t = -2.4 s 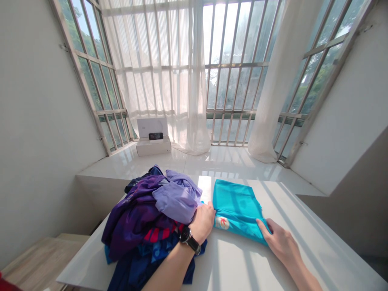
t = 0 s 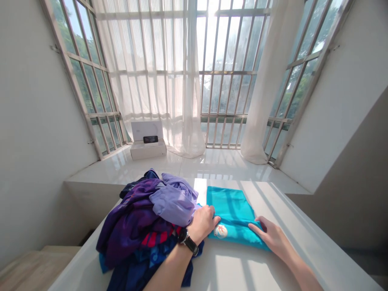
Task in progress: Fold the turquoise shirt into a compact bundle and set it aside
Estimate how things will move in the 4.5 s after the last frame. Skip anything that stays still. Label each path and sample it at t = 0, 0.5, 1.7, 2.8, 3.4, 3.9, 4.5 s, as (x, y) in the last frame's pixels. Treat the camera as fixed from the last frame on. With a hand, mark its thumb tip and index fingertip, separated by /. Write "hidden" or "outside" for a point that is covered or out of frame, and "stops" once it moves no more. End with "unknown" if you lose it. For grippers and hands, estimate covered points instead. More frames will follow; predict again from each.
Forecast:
turquoise shirt: (233, 217) (231, 214) (242, 223) (247, 223) (248, 226) (247, 223) (246, 222)
left hand: (218, 218)/(214, 216) (234, 237)/(235, 220) (230, 231)/(224, 222) (236, 250)/(233, 248) (229, 238)/(228, 239) (231, 243)/(230, 233) (225, 228)/(221, 231)

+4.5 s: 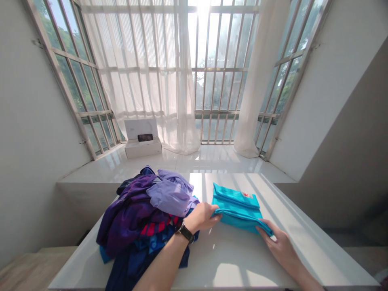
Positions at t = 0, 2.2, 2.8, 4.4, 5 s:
turquoise shirt: (238, 209) (236, 212) (240, 216) (236, 227) (229, 218)
left hand: (219, 216)/(215, 218) (215, 208)/(212, 212) (226, 218)/(227, 219) (227, 218)/(226, 222) (219, 225)/(219, 209)
right hand: (257, 227)/(258, 226) (254, 215)/(258, 224) (259, 224)/(261, 233) (228, 228)/(236, 215) (241, 222)/(241, 215)

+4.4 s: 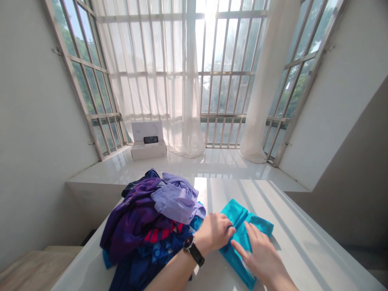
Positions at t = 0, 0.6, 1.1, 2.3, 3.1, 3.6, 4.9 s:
turquoise shirt: (243, 238) (236, 227) stops
left hand: (233, 228)/(232, 232) (224, 235)/(224, 217) (224, 228)/(220, 225) (214, 219)/(217, 211) (214, 218)/(217, 216) (211, 222)/(216, 220) (213, 225)/(215, 217)
right hand: (235, 239)/(243, 224) (248, 233)/(248, 224) (252, 226)/(254, 229) (243, 219)/(240, 216) (242, 220)/(239, 214) (241, 220)/(240, 220) (242, 220)/(242, 223)

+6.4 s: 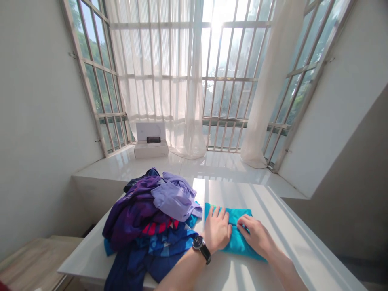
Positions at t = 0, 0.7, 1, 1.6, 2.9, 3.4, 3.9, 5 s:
turquoise shirt: (233, 230) (232, 234) (234, 235) (233, 236) (239, 242) (243, 257) hidden (255, 241)
left hand: (234, 224)/(230, 212) (233, 226)/(230, 225) (236, 229)/(232, 214) (235, 227)/(229, 211) (242, 241)/(238, 225) (241, 278)/(250, 256) unknown
right hand: (238, 220)/(237, 227) (234, 223)/(234, 213) (237, 225)/(236, 216) (234, 226)/(232, 216) (242, 236)/(241, 222) (284, 247)/(268, 236) (296, 279)/(280, 243) (279, 244)/(273, 233)

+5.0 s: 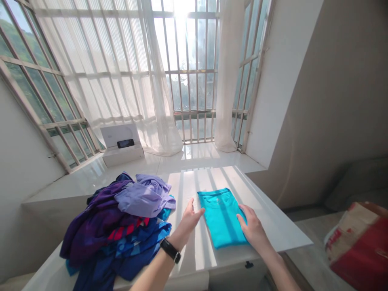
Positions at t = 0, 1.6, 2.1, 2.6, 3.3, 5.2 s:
turquoise shirt: (222, 216) (224, 214) (232, 195) (234, 178) stops
lavender shirt: (144, 196) (144, 196) (144, 196) (144, 196) (144, 196) (193, 243)
left hand: (206, 207)/(199, 198) (192, 257)/(185, 225) (194, 257)/(183, 225) (182, 246)/(188, 227) (184, 251)/(186, 229) (165, 252)/(177, 234)
right hand: (238, 213)/(236, 206) (212, 226)/(235, 212) (222, 207)/(239, 198) (227, 184)/(239, 178) (226, 185)/(233, 174) (225, 230)/(222, 232)

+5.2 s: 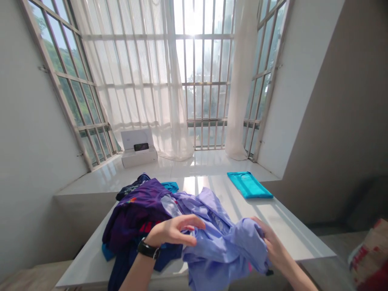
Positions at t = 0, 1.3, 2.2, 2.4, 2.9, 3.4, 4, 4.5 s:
lavender shirt: (219, 241) (225, 223) (218, 219) (218, 219) (218, 220) (218, 220) (217, 222) (223, 233)
left hand: (198, 244)/(205, 231) (204, 207)/(203, 201) (207, 208)/(203, 202) (201, 201)/(202, 202) (205, 197)/(205, 197) (203, 198)/(204, 200) (205, 209)/(207, 209) (201, 210)/(206, 197)
right hand: (249, 232)/(246, 234) (252, 210)/(250, 204) (219, 199)/(218, 198) (215, 202)/(216, 202) (217, 202)/(216, 206) (218, 197)/(216, 202) (214, 204)/(211, 199) (231, 206)/(234, 209)

